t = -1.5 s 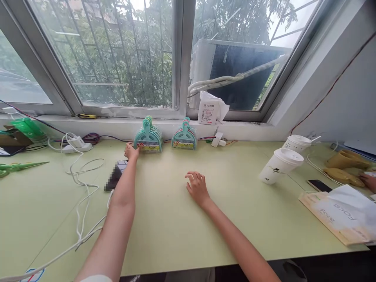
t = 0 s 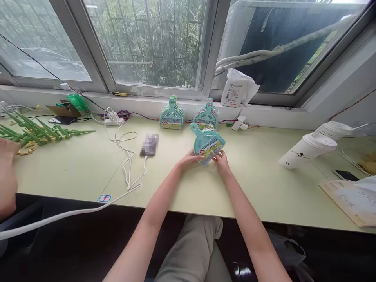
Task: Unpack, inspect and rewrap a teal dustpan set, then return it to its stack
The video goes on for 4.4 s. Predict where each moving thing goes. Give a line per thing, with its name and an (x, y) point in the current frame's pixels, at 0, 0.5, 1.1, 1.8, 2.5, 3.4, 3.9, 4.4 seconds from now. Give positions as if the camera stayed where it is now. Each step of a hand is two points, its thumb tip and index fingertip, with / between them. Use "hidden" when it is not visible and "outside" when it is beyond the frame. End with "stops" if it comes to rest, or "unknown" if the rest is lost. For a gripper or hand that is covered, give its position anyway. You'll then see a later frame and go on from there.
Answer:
teal dustpan: (207, 144) (205, 148) (216, 144) (204, 149) (198, 148) (205, 162) (195, 156) (195, 156)
teal hand brush with blue bristles: (206, 143) (205, 147) (215, 144) (203, 148) (198, 148) (210, 159) (226, 160) (226, 161)
colorful paper label strip: (211, 151) (209, 151) (220, 148) (208, 152) (243, 153) (248, 158) stops
clear plastic wrapper: (208, 146) (205, 145) (172, 137) (154, 140) stops
left hand: (204, 156)/(203, 148) (190, 143)/(195, 147) (180, 141)/(185, 142) (200, 149)/(200, 147) (190, 142)/(193, 146) (202, 148)/(203, 154) (186, 147)/(187, 147) (185, 145)/(186, 147)
right hand: (212, 152)/(216, 150) (213, 152)/(216, 148) (223, 151)/(226, 147) (213, 152)/(215, 148) (239, 150)/(235, 152) (214, 150)/(212, 154) (225, 153)/(224, 154) (223, 157)/(224, 156)

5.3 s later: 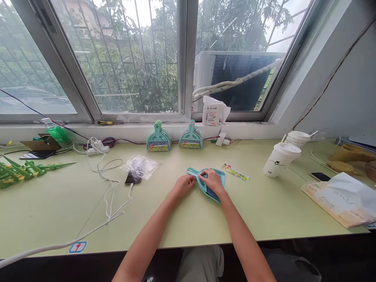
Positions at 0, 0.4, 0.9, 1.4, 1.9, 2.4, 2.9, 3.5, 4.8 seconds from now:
teal dustpan: (210, 183) (208, 182) (206, 181) (204, 180) (205, 181) (205, 181) (205, 181) (196, 175) (190, 169)
teal hand brush with blue bristles: (207, 183) (206, 183) (204, 181) (203, 181) (203, 181) (204, 182) (203, 181) (196, 174) (189, 168)
colorful paper label strip: (236, 172) (236, 172) (236, 172) (236, 172) (236, 172) (236, 172) (236, 172) (237, 173) (193, 170)
left hand: (194, 182)/(196, 183) (191, 179)/(195, 170) (189, 177)/(192, 170) (185, 179)/(194, 175) (187, 177)/(194, 174) (188, 179)/(193, 178) (186, 179)/(191, 178) (190, 173)/(190, 170) (186, 168)/(187, 167)
right hand: (200, 176)/(201, 177) (201, 179)/(201, 178) (200, 178)/(201, 178) (197, 178)/(199, 178) (198, 177)/(199, 177) (198, 179)/(199, 177) (198, 179)/(199, 178) (215, 166)/(215, 163) (189, 176)/(191, 166)

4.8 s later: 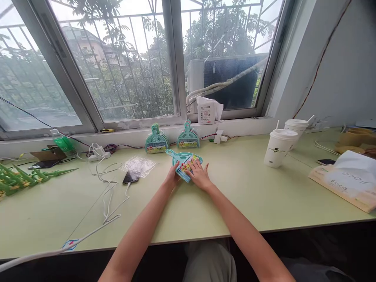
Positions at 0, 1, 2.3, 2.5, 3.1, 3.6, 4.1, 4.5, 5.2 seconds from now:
teal dustpan: (186, 164) (188, 160) (191, 164) (188, 169) (187, 163) (188, 157) (190, 157) (191, 158) (187, 160)
teal hand brush with blue bristles: (184, 163) (187, 159) (190, 163) (186, 169) (186, 162) (187, 156) (189, 155) (190, 156) (187, 158)
colorful paper label strip: (190, 165) (193, 163) (196, 164) (193, 167) (190, 164) (192, 161) (194, 160) (196, 160) (192, 161)
clear plastic wrapper: (139, 166) (139, 166) (163, 163) (161, 162) (170, 151) (174, 148) (168, 142) (163, 144) (177, 147)
left hand: (181, 162)/(183, 162) (174, 159)/(177, 159) (167, 168)/(169, 167) (163, 165)/(164, 164) (177, 163)/(177, 155) (178, 158)/(178, 155) (171, 158)/(169, 151) (162, 156)/(160, 150) (178, 162)/(181, 159)
right hand: (185, 170)/(187, 161) (196, 163)/(199, 161) (199, 165)/(200, 162) (197, 168)/(198, 164) (194, 165)/(195, 162) (194, 162)/(196, 161) stops

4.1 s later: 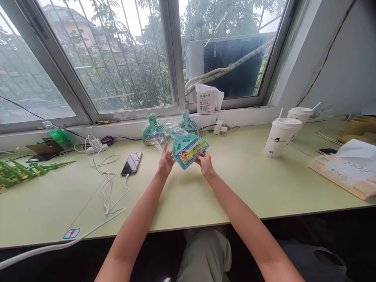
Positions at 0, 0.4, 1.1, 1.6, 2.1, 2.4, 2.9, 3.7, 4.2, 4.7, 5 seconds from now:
teal dustpan: (188, 148) (189, 149) (186, 151) (188, 147) (189, 144) (190, 143) (192, 140) (178, 147) (186, 150) (191, 147) (193, 145)
teal hand brush with blue bristles: (187, 146) (188, 148) (185, 150) (187, 146) (189, 143) (189, 142) (192, 139) (177, 147) (185, 150) (191, 146) (193, 145)
colorful paper label strip: (193, 151) (194, 152) (191, 153) (193, 152) (194, 152) (194, 151) (197, 147) (183, 151) (189, 158) (192, 155) (193, 153)
clear plastic wrapper: (165, 133) (160, 135) (175, 138) (178, 139) (182, 141) (185, 142) (189, 140) (177, 148) (185, 151) (191, 149) (193, 147)
left hand: (169, 149)/(167, 143) (159, 148)/(157, 141) (176, 153)/(180, 150) (181, 153)/(187, 152) (187, 155)/(188, 151) (188, 158)/(188, 151) (187, 157)/(191, 150) (174, 156)/(175, 152) (181, 160)/(183, 157) (183, 159)/(178, 146) (184, 158)/(184, 157)

